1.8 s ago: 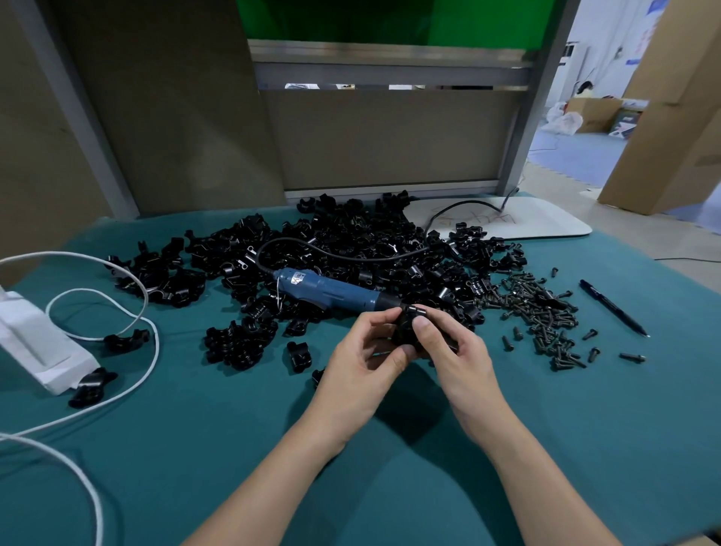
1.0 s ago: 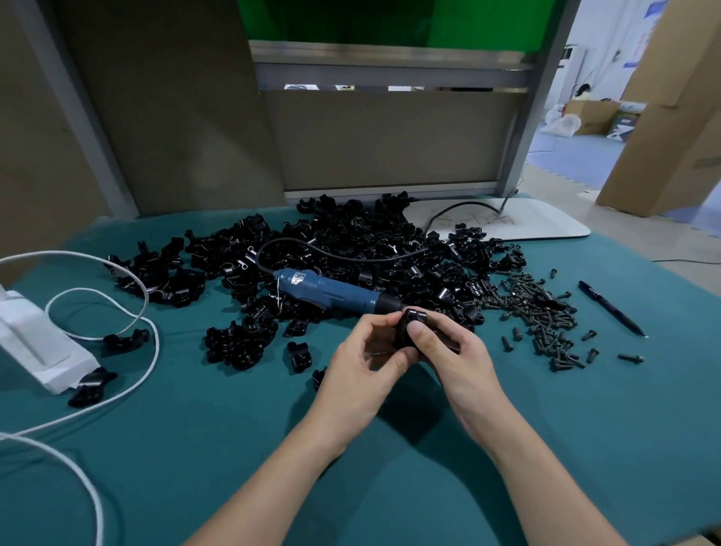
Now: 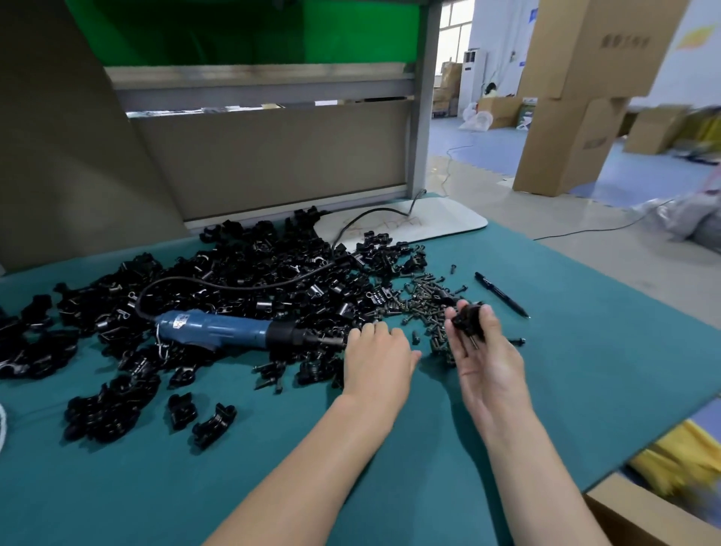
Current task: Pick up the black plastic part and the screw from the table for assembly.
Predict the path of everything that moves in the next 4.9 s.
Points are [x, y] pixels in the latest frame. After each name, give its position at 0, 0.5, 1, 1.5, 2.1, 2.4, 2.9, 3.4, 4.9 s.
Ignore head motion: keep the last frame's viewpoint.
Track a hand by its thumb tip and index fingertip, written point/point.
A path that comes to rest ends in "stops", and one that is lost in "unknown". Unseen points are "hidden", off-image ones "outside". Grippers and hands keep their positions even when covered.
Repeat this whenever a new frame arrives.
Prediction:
black plastic clamp assembly: [470, 321] [425, 327] [381, 359] [376, 371] [375, 371] [375, 374] [376, 374] [375, 378] [383, 364]
small dark metal screw: hidden [374, 349] [354, 349] [351, 352] [348, 358] [349, 362] [350, 361] [352, 367] hidden
left hand: [416, 343]/[391, 336] [372, 356]/[369, 336] [346, 351]/[345, 342] [346, 355]/[347, 353] [339, 348]/[348, 363] [344, 357]/[352, 368] [343, 350]/[354, 383] [346, 367]/[349, 370] [283, 368]/[265, 386]
right hand: [479, 308]/[464, 309] [433, 312]/[412, 313] [377, 345]/[367, 334] [358, 368]/[350, 351] [359, 372]/[352, 354] [357, 376]/[350, 357] [356, 378]/[348, 359] [355, 382]/[347, 363] [377, 358]/[366, 348]

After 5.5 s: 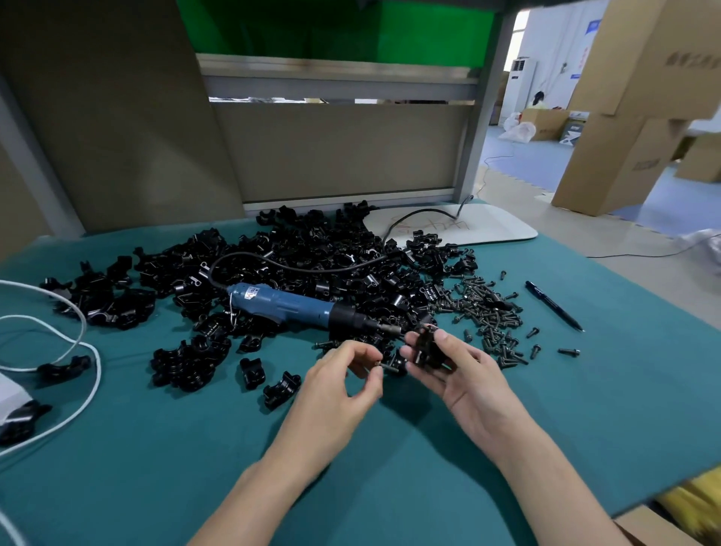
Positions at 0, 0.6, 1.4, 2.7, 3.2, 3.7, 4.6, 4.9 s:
black plastic clamp assembly: [430, 350] [414, 363] [412, 368] [414, 369] [411, 371] [410, 373] [416, 367] [437, 325]
left hand: [381, 370]/[383, 364] [389, 376]/[389, 375] [397, 377]/[396, 380] [400, 380]/[396, 384] [395, 375]/[390, 391] [395, 378]/[387, 398] [398, 372]/[393, 366] [283, 292]/[262, 310]
right hand: [436, 334]/[414, 333] [417, 345]/[395, 345] [410, 349]/[391, 348] [413, 353]/[392, 352] [408, 357]/[389, 352] [399, 359]/[389, 349] [414, 353]/[395, 347] [440, 314]/[428, 306]

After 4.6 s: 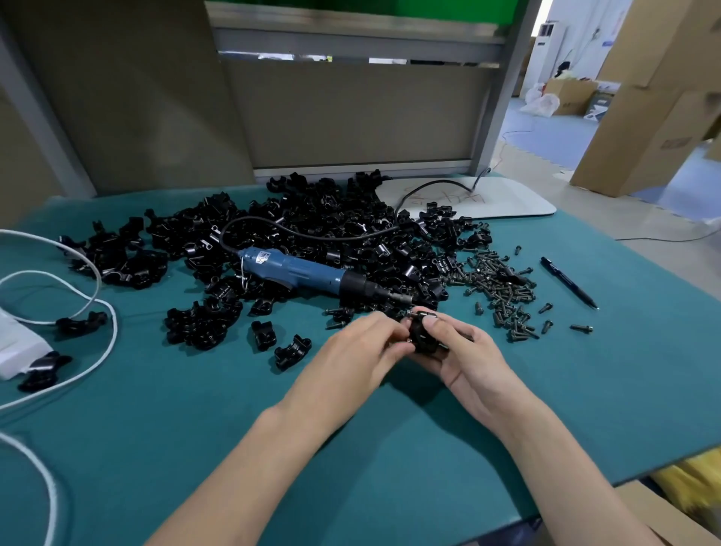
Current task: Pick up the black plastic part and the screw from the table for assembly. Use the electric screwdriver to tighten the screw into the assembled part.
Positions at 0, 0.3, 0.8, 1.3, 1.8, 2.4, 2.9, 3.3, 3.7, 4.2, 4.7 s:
black plastic clamp assembly: [427, 334] [449, 295] [456, 291] [453, 292] [449, 295] [454, 291] [455, 291] [449, 293] [441, 297] [432, 302] [429, 298]
blue electric screwdriver: [314, 276] [315, 275] [321, 249] [336, 227] [336, 239] [340, 252] [340, 251] [336, 249] [326, 254] [316, 252] [311, 254]
left hand: [409, 338]/[403, 333] [294, 256]/[273, 275] [316, 229]/[311, 236] [345, 197]/[338, 193] [345, 209]/[339, 215] [351, 232]/[342, 237] [348, 231]/[343, 237] [298, 220]/[331, 227] [282, 225]/[321, 237] [281, 215]/[313, 232] [270, 224]/[309, 234]
right hand: [426, 320]/[407, 315] [453, 284]/[441, 275] [463, 278]/[447, 273] [458, 277]/[444, 274] [449, 282]/[438, 277] [448, 283]/[443, 267] [451, 280]/[445, 269] [450, 283]/[442, 271] [439, 287]/[431, 276] [424, 292]/[417, 277] [418, 288]/[414, 273]

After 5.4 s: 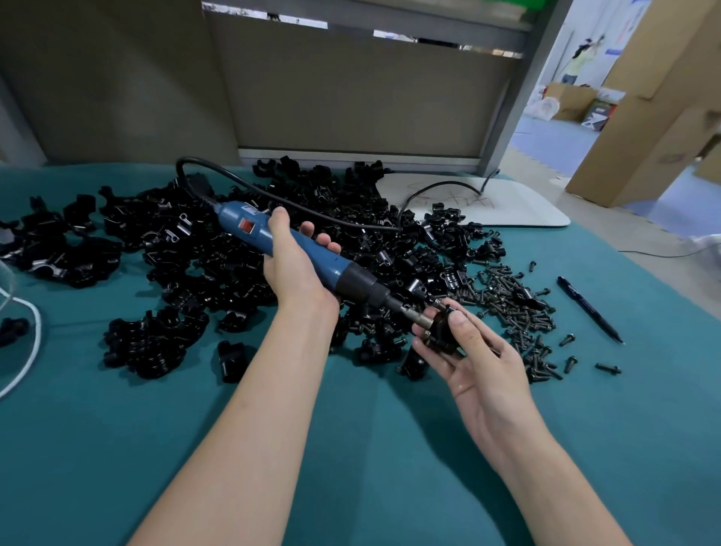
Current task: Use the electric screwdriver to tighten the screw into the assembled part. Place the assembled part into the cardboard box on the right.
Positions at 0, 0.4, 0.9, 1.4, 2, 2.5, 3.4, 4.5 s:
black plastic clamp assembly: [447, 331] [448, 332] [460, 340] [462, 339] [472, 340] [474, 343] [448, 357] [438, 339]
blue electric screwdriver: [311, 257] [310, 258] [319, 253] [322, 263] [295, 257] [291, 258] [267, 282] [267, 282]
left hand: [291, 204]/[301, 219] [289, 208]/[299, 228] [306, 206]/[310, 222] [303, 210]/[312, 232] [240, 203]/[285, 220] [260, 195]/[284, 224] [431, 351]/[425, 324] [430, 348]/[429, 309]
right hand: [452, 320]/[436, 305] [450, 322]/[435, 306] [459, 318]/[441, 318] [458, 319]/[453, 310] [485, 318]/[467, 312] [474, 316]/[462, 311] [446, 334]/[423, 325] [445, 335]/[433, 302]

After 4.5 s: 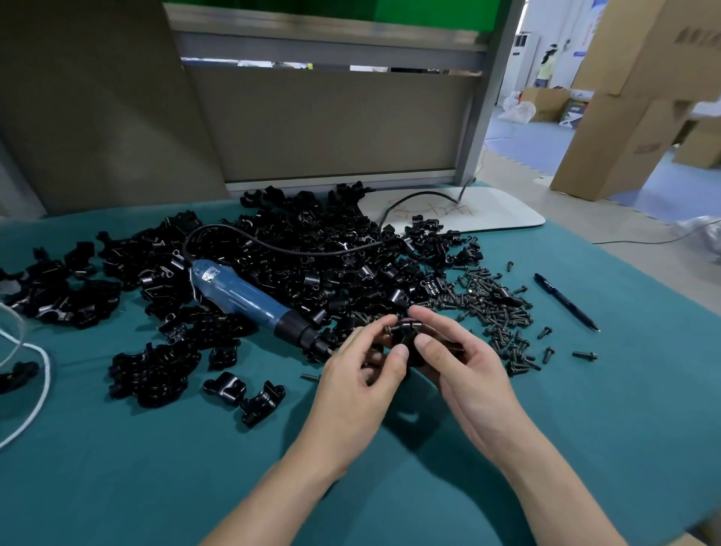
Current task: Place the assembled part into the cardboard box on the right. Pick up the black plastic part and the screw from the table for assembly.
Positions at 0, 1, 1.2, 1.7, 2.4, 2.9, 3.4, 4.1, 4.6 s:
black plastic clamp assembly: [413, 341] [419, 351] [417, 353] [420, 349] [424, 348] [420, 353] [419, 354] [424, 353] [417, 357]
left hand: [405, 350]/[403, 315] [387, 331]/[393, 340] [385, 328]/[392, 350] [394, 340]/[392, 328] [393, 336]/[400, 341] [392, 345]/[392, 340] [388, 335]/[394, 357] [390, 340]/[393, 347] [388, 337]/[388, 357]
right hand: [418, 337]/[408, 308] [412, 349]/[413, 313] [410, 350]/[410, 310] [407, 348]/[411, 313] [417, 350]/[416, 310] [407, 357]/[407, 318] [408, 356]/[405, 317] [412, 356]/[408, 316] [406, 355]/[403, 321]

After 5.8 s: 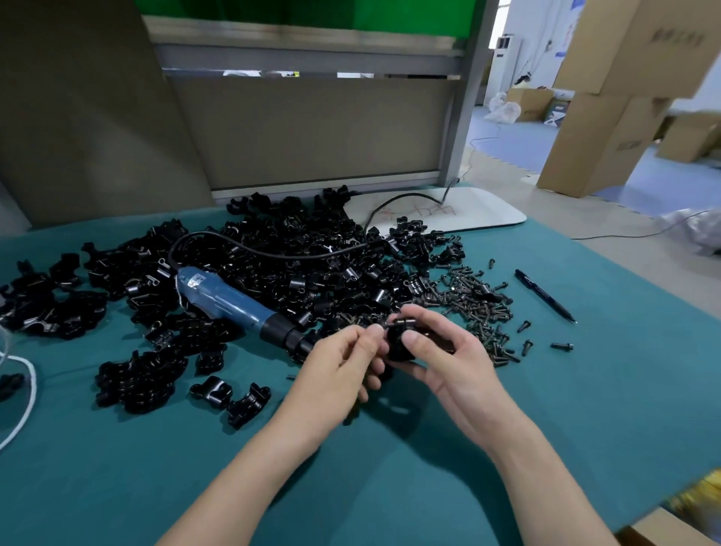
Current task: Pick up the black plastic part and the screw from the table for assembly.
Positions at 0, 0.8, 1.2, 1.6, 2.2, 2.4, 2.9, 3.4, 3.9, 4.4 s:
black plastic clamp assembly: [410, 341] [400, 356] [516, 319] [514, 321] [526, 327] [522, 324] [417, 336] [403, 347] stops
small dark metal screw: hidden hidden hidden hidden hidden hidden [389, 342] [388, 351] [386, 356] [385, 356]
left hand: [378, 326]/[388, 352] [378, 340]/[362, 354] [452, 315]/[436, 317] [456, 326]/[447, 317] [453, 307]/[436, 299] [448, 302]/[441, 297] [382, 347]/[384, 339] [385, 351]/[389, 345] [393, 361]/[391, 340] [388, 359]/[387, 352]
right hand: [400, 333]/[397, 311] [392, 345]/[383, 326] [533, 302]/[516, 294] [530, 307]/[518, 303] [546, 309]/[527, 303] [545, 308]/[522, 297] [419, 323]/[411, 307] [402, 336]/[393, 318] stops

